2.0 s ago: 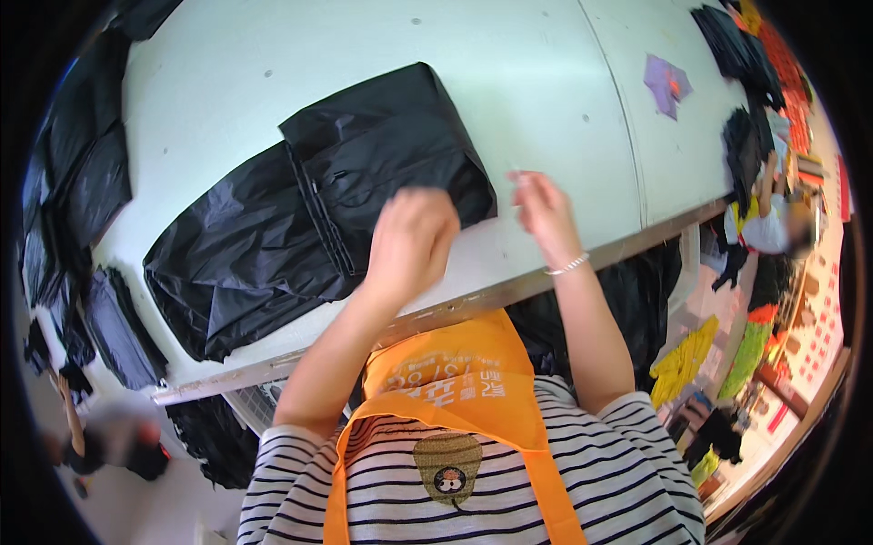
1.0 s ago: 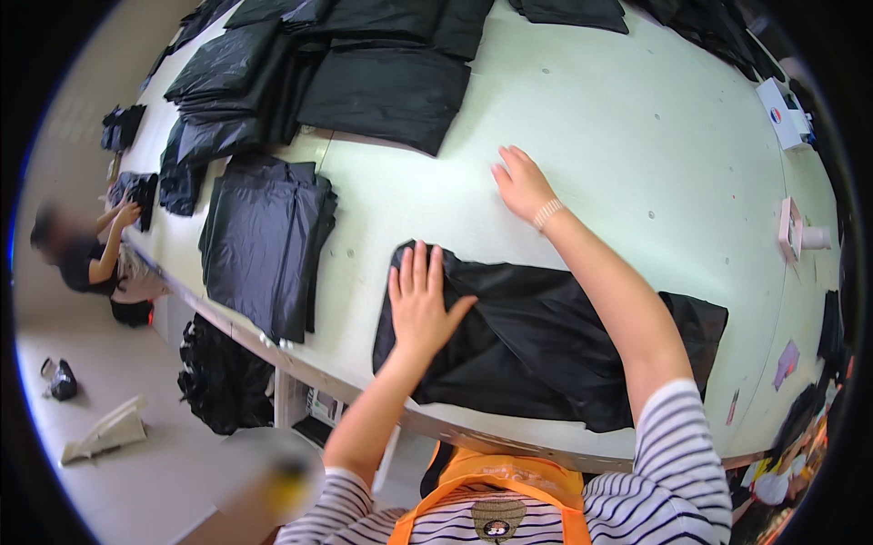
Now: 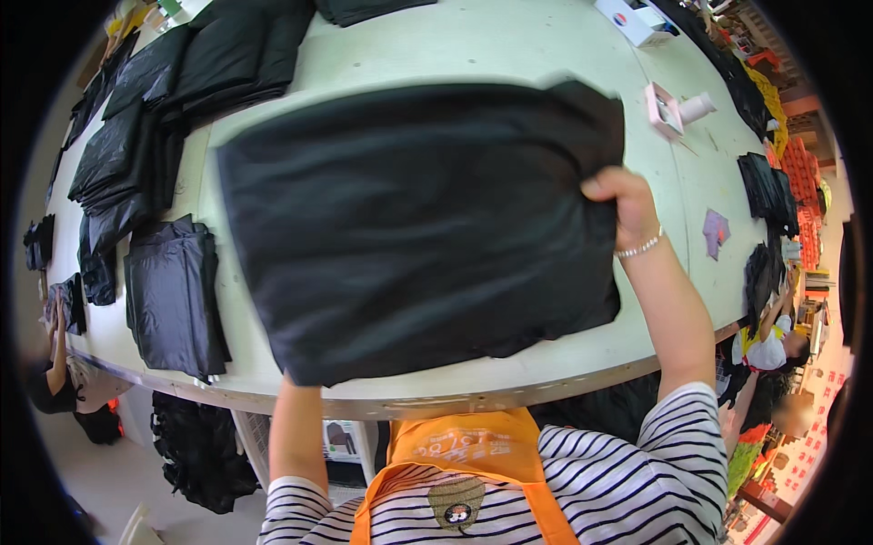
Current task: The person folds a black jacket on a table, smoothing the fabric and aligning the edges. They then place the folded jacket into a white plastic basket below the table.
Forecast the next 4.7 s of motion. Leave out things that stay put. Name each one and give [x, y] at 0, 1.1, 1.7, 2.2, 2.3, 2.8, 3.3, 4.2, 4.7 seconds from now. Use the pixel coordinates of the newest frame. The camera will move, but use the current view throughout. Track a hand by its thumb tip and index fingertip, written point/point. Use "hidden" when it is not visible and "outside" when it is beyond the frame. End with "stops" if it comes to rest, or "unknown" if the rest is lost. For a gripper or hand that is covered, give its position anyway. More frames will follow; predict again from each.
black folded jacket: hidden [534, 259] [531, 287] [527, 324] [528, 326] [518, 325] [520, 330] [448, 273] [475, 274]
left hand: [346, 289]/[326, 256] [584, 324]/[585, 317] [529, 373]/[537, 356] [521, 387]/[506, 377] [522, 385]/[507, 375] [501, 385]/[456, 381] [509, 382]/[476, 360] [483, 381]/[479, 352] [222, 304]/[204, 289]
right hand: [583, 184]/[555, 167] [586, 258]/[570, 243] [605, 286]/[599, 275] [578, 314]/[589, 288] [575, 310]/[580, 285] [560, 306]/[585, 279] [545, 344]/[589, 284] [455, 335]/[456, 278] unknown

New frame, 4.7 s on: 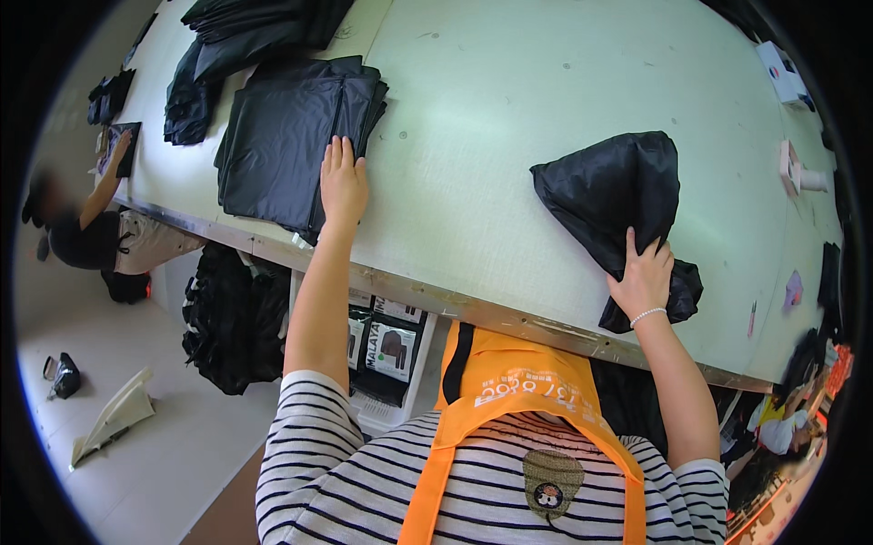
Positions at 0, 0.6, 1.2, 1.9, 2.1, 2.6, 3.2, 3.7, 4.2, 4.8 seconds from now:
black folded jacket: [656, 227] [683, 241] [695, 344] [610, 303] [612, 292] [626, 282] [621, 352] [657, 342] [628, 328] [634, 284]
black zip pouch with printed front: [291, 147] [497, 149] [605, 214] [636, 202] [632, 191] [658, 178] [610, 220] [611, 209] [704, 239] [672, 193]
left hand: [361, 160]/[343, 139] [547, 227]/[552, 199] [595, 270]/[595, 262] [536, 242]/[539, 197] [556, 259]/[557, 260] [586, 261]/[569, 266] [602, 360]/[592, 347] [660, 332]/[661, 327] [621, 282]/[651, 226] [597, 292]/[607, 263]

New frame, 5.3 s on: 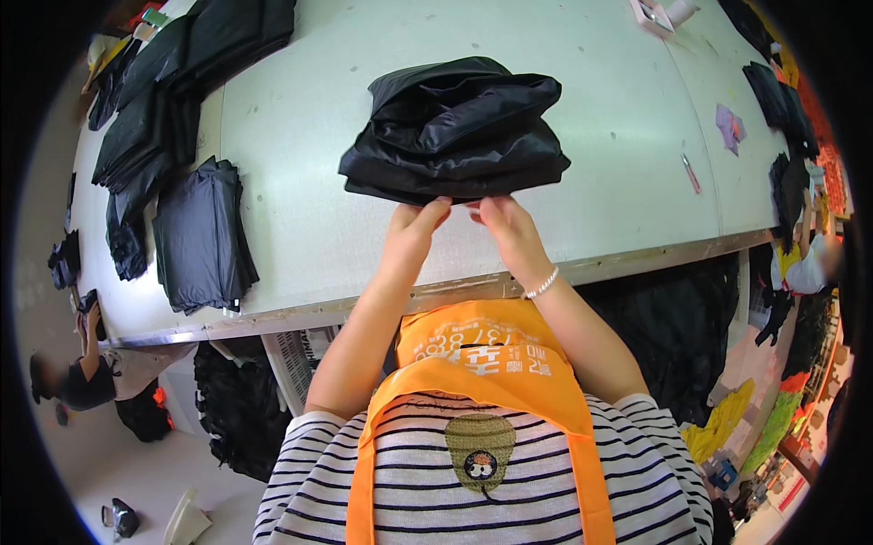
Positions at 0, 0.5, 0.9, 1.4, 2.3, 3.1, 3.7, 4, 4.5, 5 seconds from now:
black folded jacket: [461, 120] [521, 116] [524, 104] [543, 149] [541, 170] [551, 176] [543, 180] [582, 218] [573, 206] [560, 181]
black zip pouch with printed front: [450, 157] [461, 115] [469, 113] [465, 109] [470, 159] [489, 163] [481, 168] [502, 210] [504, 211] [492, 218]
left hand: [442, 201]/[446, 192] [481, 176]/[534, 100] [484, 112]/[518, 60] [500, 162]/[550, 135] [527, 203]/[534, 177] [532, 241]/[539, 225] [532, 240]/[536, 226] [557, 217]/[576, 182] [555, 205]/[553, 143] [545, 198]/[535, 152]
right hand: [482, 207]/[473, 213] [486, 178]/[474, 178] [496, 181]/[489, 184] [503, 181]/[504, 172] [505, 275]/[506, 261] [533, 263]/[538, 263] [533, 269]/[542, 274] [579, 243]/[592, 229] [588, 201]/[593, 193] [566, 202]/[565, 196]

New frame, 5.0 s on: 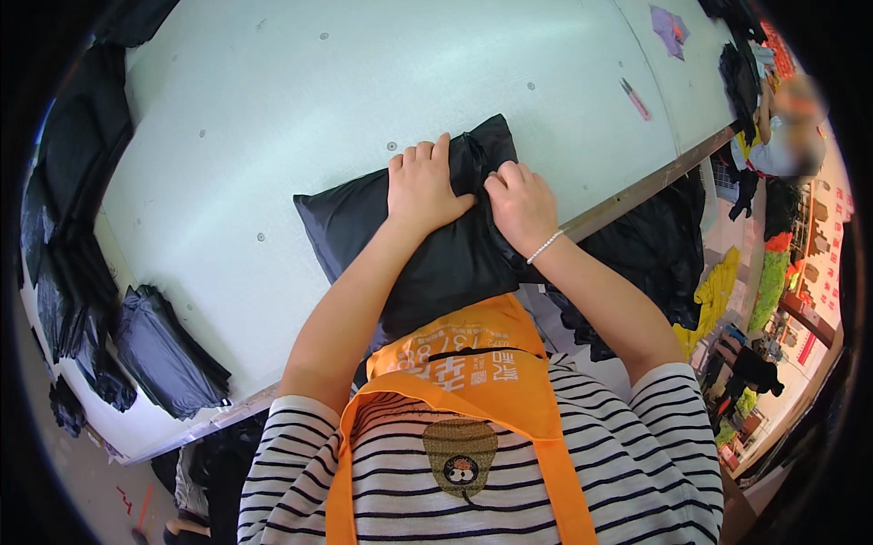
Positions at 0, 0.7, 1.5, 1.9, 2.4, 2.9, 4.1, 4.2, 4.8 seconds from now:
left hand: [467, 190]/[441, 137] [472, 165]/[437, 143] [457, 137]/[449, 139] [456, 132]/[447, 136] [501, 155]/[449, 144] [507, 187]/[462, 120] [490, 166]/[452, 148] stops
right hand: [492, 192]/[490, 185] [487, 179]/[487, 174] [471, 138]/[474, 136] [500, 194]/[506, 188] [499, 204]/[535, 170] [528, 244]/[536, 237] [491, 239]/[492, 236] [492, 233]/[494, 231] [498, 251]/[501, 246]

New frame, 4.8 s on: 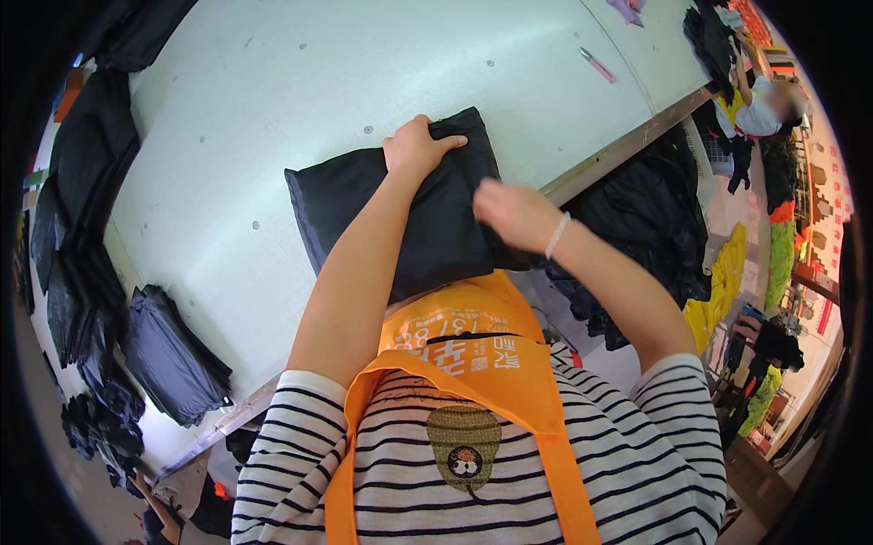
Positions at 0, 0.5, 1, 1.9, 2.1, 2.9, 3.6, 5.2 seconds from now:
black zip pouch with printed front: [406, 207] [447, 239] [440, 194] [384, 411] [387, 397] hidden hidden hidden
black hooded jacket with mesh lining: hidden hidden hidden hidden hidden [644, 210] [722, 196] [465, 519]
left hand: [463, 143]/[429, 134] [563, 250]/[557, 222] [390, 271]/[354, 274] [395, 419]/[400, 418] [405, 387]/[404, 386] [503, 218]/[484, 191] [659, 143]/[661, 113] outside
right hand: [482, 218]/[485, 213] [562, 206]/[526, 213] [519, 132]/[513, 134] [344, 377]/[332, 356] [459, 307]/[463, 294] [680, 240]/[673, 251] [751, 303]/[752, 275] [523, 409]/[486, 389]

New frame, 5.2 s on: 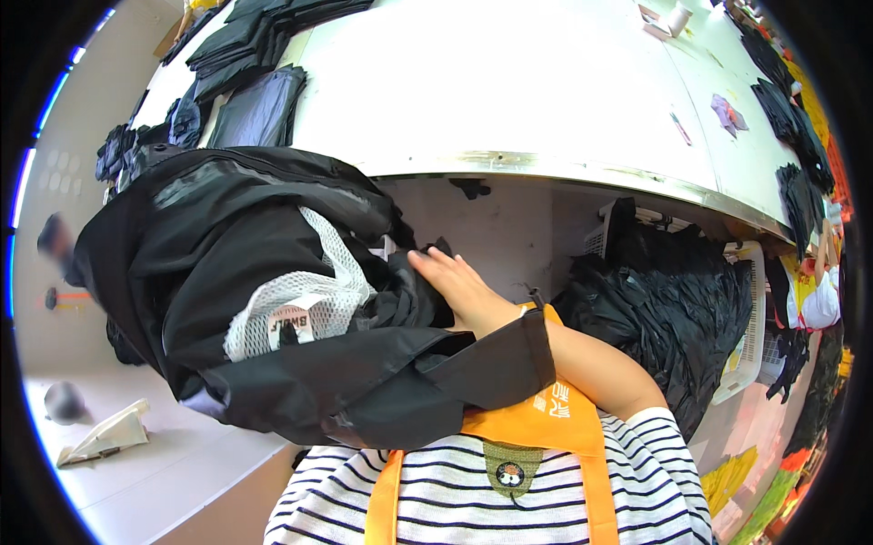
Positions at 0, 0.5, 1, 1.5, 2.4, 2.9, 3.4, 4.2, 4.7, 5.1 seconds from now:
black hooded jacket with mesh lining: [286, 300] [406, 262] [447, 227] [536, 27] [516, 77] [517, 86] [528, 82] [520, 59] [511, 75] [509, 77]
left hand: [215, 278]/[200, 272] [201, 210]/[198, 223] [151, 193]/[158, 207] outside [425, 39]/[406, 32] [484, 61]/[480, 56] [527, 80]/[529, 90] [466, 42]/[455, 34] [463, 65]/[447, 67] [520, 85]/[512, 73]
right hand: [431, 335]/[418, 266] [641, 191]/[641, 187] [749, 314]/[771, 241] [696, 36]/[695, 37] [586, 40]/[599, 32] [521, 92]/[522, 76] [521, 104]/[528, 116] [600, 78]/[593, 66] [619, 76]/[613, 68] [603, 67]/[612, 71]

